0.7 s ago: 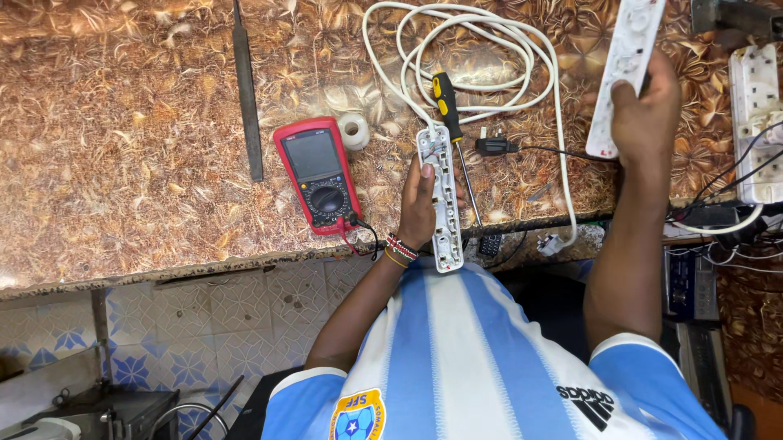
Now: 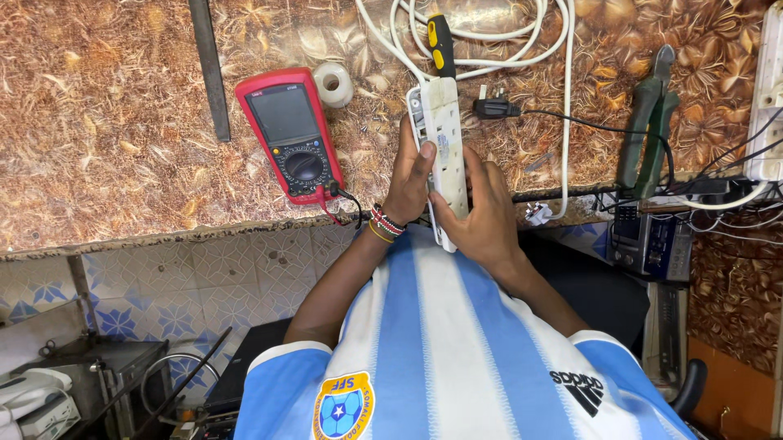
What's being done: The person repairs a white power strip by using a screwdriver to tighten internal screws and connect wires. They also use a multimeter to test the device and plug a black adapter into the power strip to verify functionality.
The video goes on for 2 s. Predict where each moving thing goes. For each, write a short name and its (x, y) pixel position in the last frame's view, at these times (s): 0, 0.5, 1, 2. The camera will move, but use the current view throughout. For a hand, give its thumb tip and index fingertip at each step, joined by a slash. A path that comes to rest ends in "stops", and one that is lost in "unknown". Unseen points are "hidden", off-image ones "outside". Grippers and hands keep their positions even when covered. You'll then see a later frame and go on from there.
white power strip socket cover: (447, 156) (440, 157) (437, 161) (434, 173)
black plug adapter: (493, 108) (493, 108) (493, 108) (511, 116)
left hand: (428, 144)/(427, 101) (437, 139)/(427, 99) (450, 145)/(433, 98) (452, 157)/(453, 124)
right hand: (438, 196)/(470, 142) (434, 199)/(458, 147) (429, 207)/(456, 146) (513, 132)/(516, 85)

